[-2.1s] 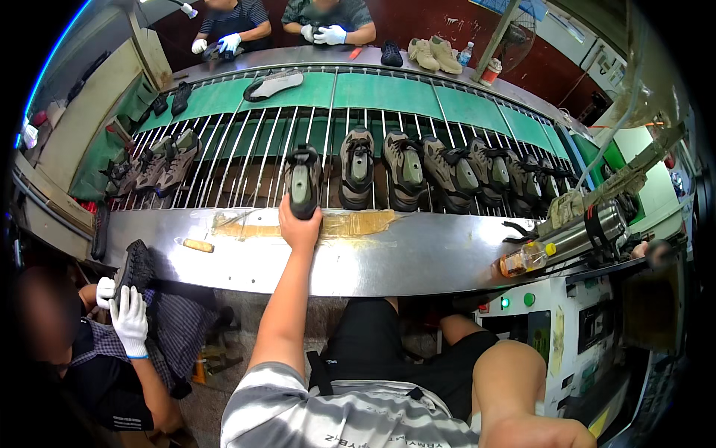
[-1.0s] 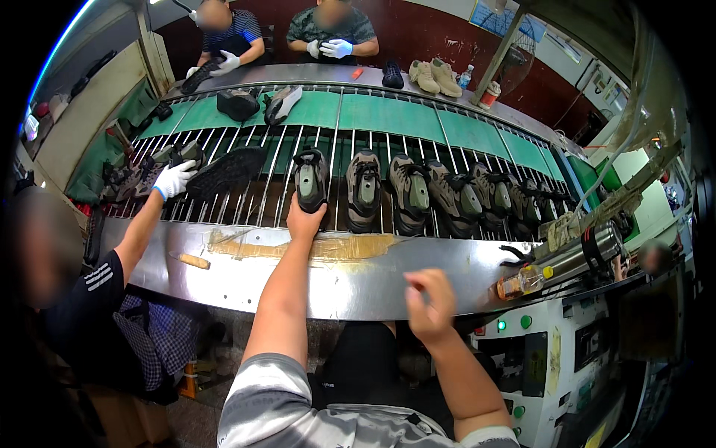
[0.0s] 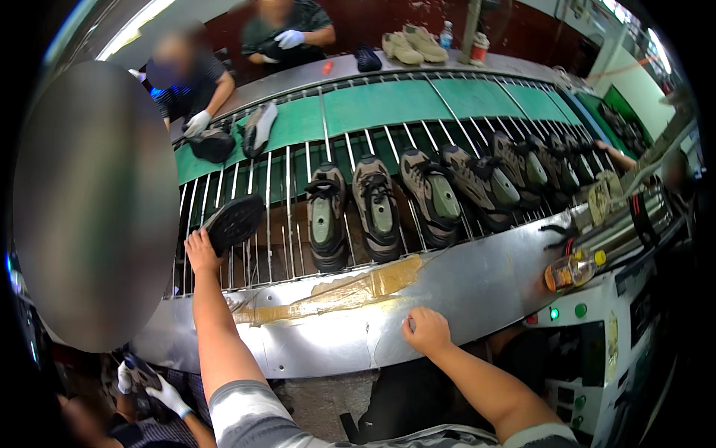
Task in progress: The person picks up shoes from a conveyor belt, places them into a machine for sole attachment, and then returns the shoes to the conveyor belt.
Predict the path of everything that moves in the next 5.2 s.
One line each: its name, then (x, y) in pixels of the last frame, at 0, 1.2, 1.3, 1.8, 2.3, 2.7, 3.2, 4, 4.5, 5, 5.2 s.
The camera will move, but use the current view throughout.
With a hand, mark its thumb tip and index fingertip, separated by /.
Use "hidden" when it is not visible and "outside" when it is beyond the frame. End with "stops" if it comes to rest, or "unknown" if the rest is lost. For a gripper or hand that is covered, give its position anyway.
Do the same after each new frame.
brown and black hiking shoe: (232, 224) (377, 436) (379, 437) (525, 442) (650, 353) (650, 312) (657, 315) (651, 305) hidden hidden hidden
brown and black hiking shoe: hidden hidden hidden hidden hidden hidden hidden (641, 408) hidden (558, 380) (373, 415)
left hand: (220, 258)/(201, 226) (350, 386)/(313, 367) (342, 387)/(318, 369) (400, 390)/(399, 380) (419, 325)/(419, 323) (409, 317)/(411, 316) (432, 306)/(433, 305) (559, 316)/(556, 305) (516, 370)/(523, 365) (500, 405)/(512, 378) (336, 400)/(342, 366)
right hand: (407, 322)/(413, 320) (366, 378)/(383, 343) (372, 379)/(381, 342) (509, 389)/(474, 381) (656, 364)/(661, 350) (660, 296)/(666, 301) (647, 318)/(656, 320) unknown

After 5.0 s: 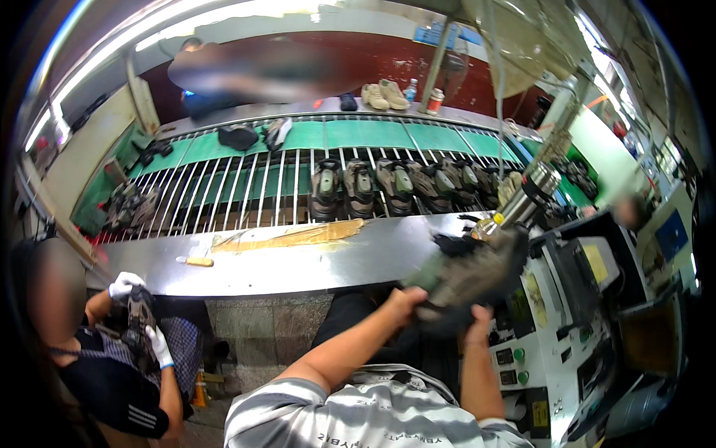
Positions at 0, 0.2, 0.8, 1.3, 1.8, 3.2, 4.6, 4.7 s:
brown and black hiking shoe: (470, 280) (334, 251) (280, 251) (281, 252) (280, 252) (295, 185) (301, 188) (301, 188)
left hand: (424, 289)/(434, 286) (306, 274)/(312, 259) (286, 276)/(266, 265) (286, 274)/(265, 262) (294, 281)/(257, 270) (303, 209)/(282, 200) (248, 145)/(226, 140) (249, 145)/(227, 142)
right hand: (473, 308)/(475, 291) (379, 311)/(370, 291) (526, 415)/(508, 428) (547, 411)/(537, 443) (539, 411)/(527, 430) (317, 263)/(318, 261) (257, 269)/(256, 271) (257, 268)/(256, 270)

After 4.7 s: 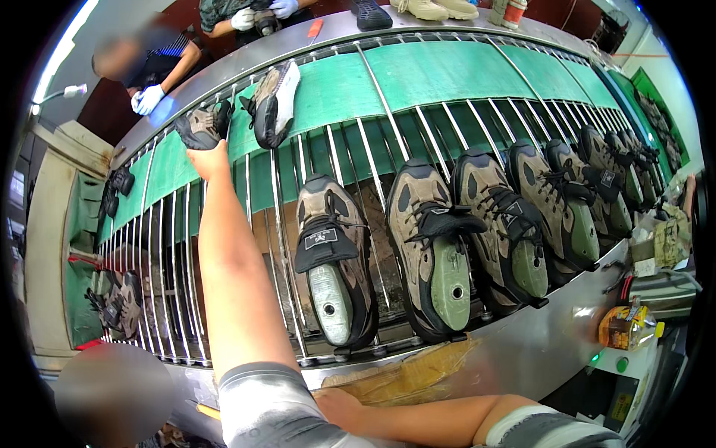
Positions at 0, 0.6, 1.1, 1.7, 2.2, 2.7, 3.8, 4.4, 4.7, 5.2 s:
brown and black hiking shoe: hidden hidden hidden hidden hidden hidden (676, 334) hidden (652, 370) outside
brown and black hiking shoe: (205, 125) (205, 235) outside outside hidden hidden hidden hidden hidden hidden
left hand: (223, 141)/(185, 153) (199, 295)/(207, 278) outside/(341, 427) (599, 431)/(608, 412) (557, 412)/(557, 408) (554, 422)/(554, 417) (459, 393)/(460, 390) (492, 393)/(484, 382) outside/(581, 415) outside
right hand: (309, 411)/(308, 409) (294, 400)/(305, 395) (422, 406)/(394, 391) outside unknown

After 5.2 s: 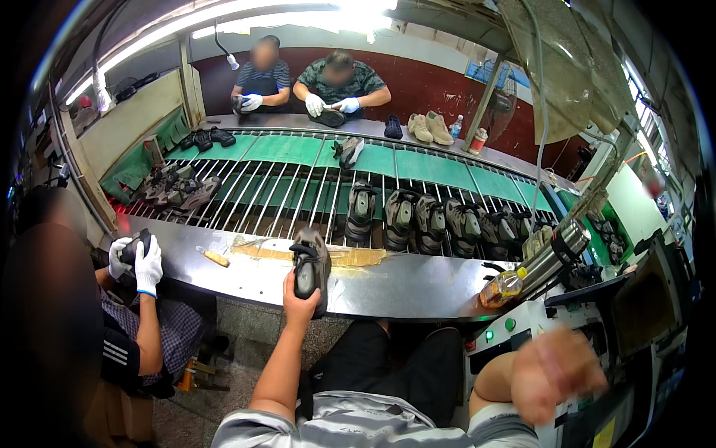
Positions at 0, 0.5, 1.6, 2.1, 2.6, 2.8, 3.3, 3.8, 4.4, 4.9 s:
brown and black hiking shoe: (310, 269) (311, 239) (330, 204) (334, 206) (347, 212) stops
left hand: (319, 290)/(299, 270) (316, 255)/(295, 243) (331, 222)/(311, 212) (328, 236)/(310, 221) (422, 296)/(420, 281) (419, 296)/(418, 282) (416, 298)/(415, 283) stops
right hand: (540, 398)/(559, 376) outside (500, 356)/(516, 349) (456, 412)/(457, 410) (547, 406)/(550, 406) (542, 408)/(545, 409) (542, 411)/(542, 415) (551, 370)/(554, 370) (589, 348)/(591, 353) (598, 355)/(604, 355)

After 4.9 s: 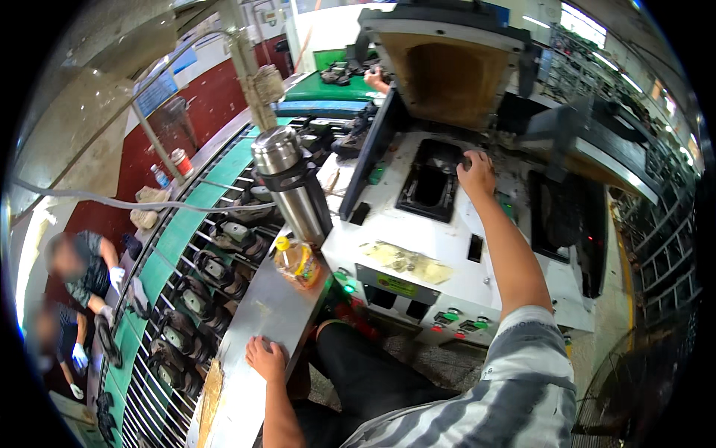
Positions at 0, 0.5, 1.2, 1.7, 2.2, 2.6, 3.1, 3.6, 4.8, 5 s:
brown and black hiking shoe: (562, 213) (556, 207) (553, 235) (218, 417) (201, 423) (168, 385) (172, 373) stops
brown and black hiking shoe: hidden hidden (142, 387) (142, 387) (142, 387) (142, 387) (143, 378) (143, 395) (359, 373) (371, 376)
left hand: (272, 346)/(260, 338) (282, 338)/(271, 332) (320, 362)/(311, 352) outside/(220, 444) (206, 438)/(195, 439) (169, 391)/(161, 395) (147, 387)/(136, 391) (142, 402)/(137, 402) (349, 396)/(333, 370) (359, 389)/(349, 374)
right hand: (464, 165)/(470, 157) (563, 199)/(571, 185) (544, 260)/(547, 245) (254, 433)/(242, 423) (224, 391)/(222, 387) (223, 384)/(223, 381) (223, 386)/(225, 384) (221, 392)/(222, 388) (387, 363)/(361, 362) (392, 366)/(364, 367)

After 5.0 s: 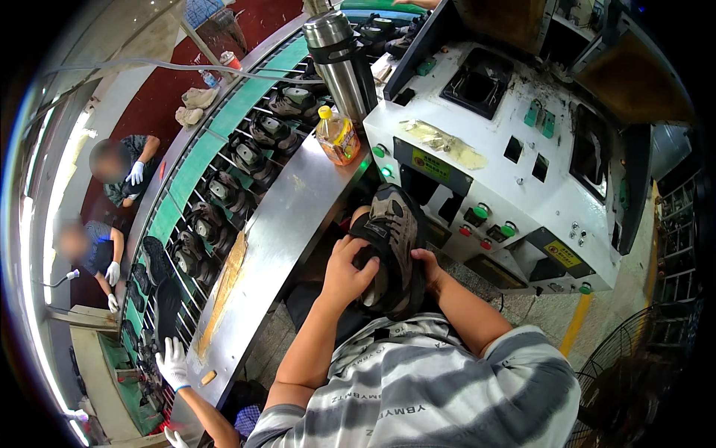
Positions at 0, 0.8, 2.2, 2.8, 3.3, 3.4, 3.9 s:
brown and black hiking shoe: (390, 249) (383, 252) (627, 138) (611, 134) (608, 148) (608, 148) hidden
left hand: (376, 261)/(369, 244) (350, 254)/(350, 249) (433, 240)/(431, 237) (446, 246)/(443, 243) (480, 245)/(479, 244) (445, 243)/(447, 241) (235, 290)/(214, 286)
right hand: (414, 252)/(387, 250) (405, 249)/(385, 258) (622, 128)/(640, 127) (603, 181)/(613, 173) (566, 288)/(562, 295) (525, 274)/(524, 280) (284, 251)/(288, 246)

